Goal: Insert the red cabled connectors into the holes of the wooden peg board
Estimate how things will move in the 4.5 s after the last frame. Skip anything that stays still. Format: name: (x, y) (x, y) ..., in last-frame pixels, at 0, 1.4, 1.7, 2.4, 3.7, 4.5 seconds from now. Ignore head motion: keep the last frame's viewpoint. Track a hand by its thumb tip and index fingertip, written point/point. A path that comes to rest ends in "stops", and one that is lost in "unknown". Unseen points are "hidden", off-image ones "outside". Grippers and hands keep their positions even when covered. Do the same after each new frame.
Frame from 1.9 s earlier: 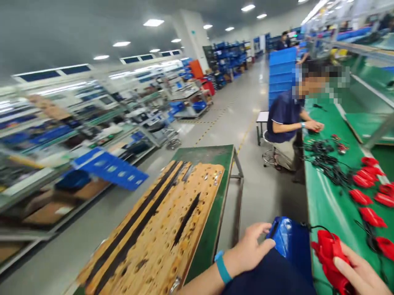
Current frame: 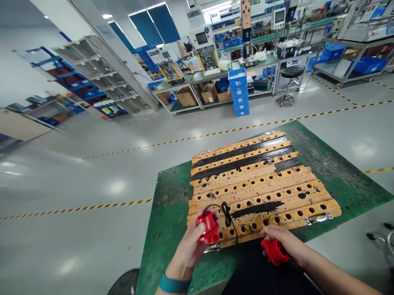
red connector with black cable: (208, 228) (199, 168) stops
red connector with black cable: (275, 251) hidden (269, 272) (239, 177) hidden (207, 165)
left hand: (207, 223)/(212, 213) (198, 172)/(202, 167) (196, 171)/(202, 167) (191, 170)/(193, 162) unknown

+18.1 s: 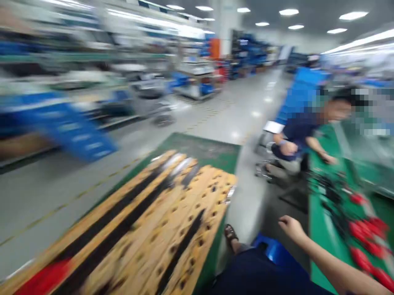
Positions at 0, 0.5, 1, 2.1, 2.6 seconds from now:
red connector with black cable: (361, 260) (361, 260) (360, 262) (378, 255) outside
right hand: (281, 224)/(278, 223) (367, 272)/(366, 268) (351, 270)/(359, 263) (364, 257)/(370, 253) outside

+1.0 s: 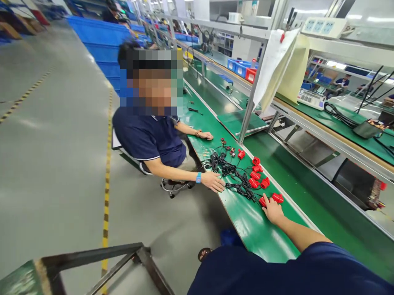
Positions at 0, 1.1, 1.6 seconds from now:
red connector with black cable: (263, 202) (264, 196) (284, 167)
right hand: (264, 208)/(263, 197) (262, 202)/(262, 192) (276, 174)/(284, 164)

